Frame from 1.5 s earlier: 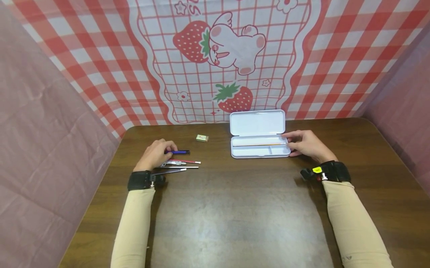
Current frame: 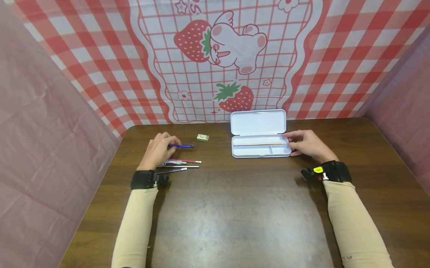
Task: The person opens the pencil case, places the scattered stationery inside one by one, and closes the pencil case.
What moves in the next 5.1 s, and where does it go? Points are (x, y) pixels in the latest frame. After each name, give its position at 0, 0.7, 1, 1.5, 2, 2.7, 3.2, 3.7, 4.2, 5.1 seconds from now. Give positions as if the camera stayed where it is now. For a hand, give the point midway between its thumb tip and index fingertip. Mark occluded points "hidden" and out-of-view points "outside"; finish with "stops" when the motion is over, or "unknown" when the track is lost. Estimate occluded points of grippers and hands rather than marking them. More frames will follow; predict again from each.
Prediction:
blue pen: (177, 146) (180, 146) (181, 144) (184, 144) (189, 143) (199, 142) (203, 140) (208, 140) (214, 140) (228, 140)
left hand: (182, 147) (185, 147) (187, 145) (189, 145) (195, 144) (204, 142) (209, 141) (213, 140) (219, 140) (233, 139)

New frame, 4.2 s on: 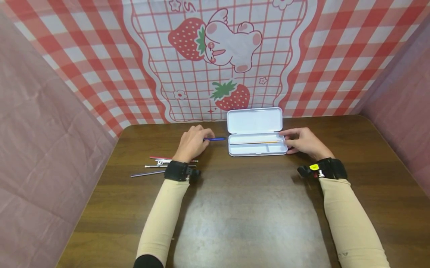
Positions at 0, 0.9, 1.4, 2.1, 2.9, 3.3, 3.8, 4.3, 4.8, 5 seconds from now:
blue pen: (210, 139) (225, 138) (236, 138) (249, 136) (253, 133) (255, 134) (256, 138) (255, 141) stops
left hand: (215, 139) (229, 138) (239, 137) (252, 136) (256, 133) (257, 133) (259, 137) stops

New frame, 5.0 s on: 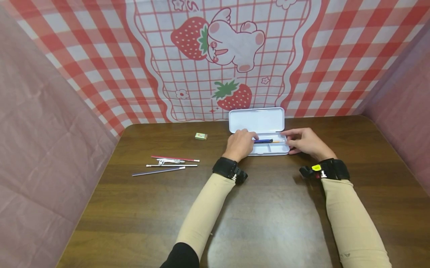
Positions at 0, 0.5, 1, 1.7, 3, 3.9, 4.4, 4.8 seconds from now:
left hand: (259, 139) (259, 139) (259, 138) (259, 136) (257, 137) (246, 140) (241, 141) (235, 141)

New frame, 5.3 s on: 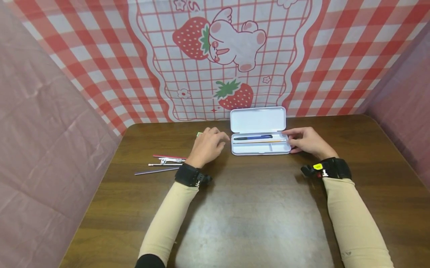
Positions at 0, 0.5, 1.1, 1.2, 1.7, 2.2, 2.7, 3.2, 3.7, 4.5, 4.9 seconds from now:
left hand: (230, 142) (218, 141) (213, 141) (213, 141) (210, 140) (198, 139) (190, 144) (182, 144) (177, 145) (171, 153) (172, 154)

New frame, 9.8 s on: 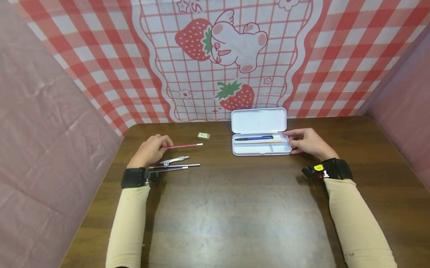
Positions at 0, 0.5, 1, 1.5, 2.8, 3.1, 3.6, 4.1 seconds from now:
red pencil with white tip: (179, 147) (182, 147) (187, 144) (191, 144) (208, 138) (213, 138) (221, 138) (227, 138)
left hand: (174, 147) (176, 147) (182, 146) (186, 145) (203, 139) (208, 138) (214, 139) (219, 138)

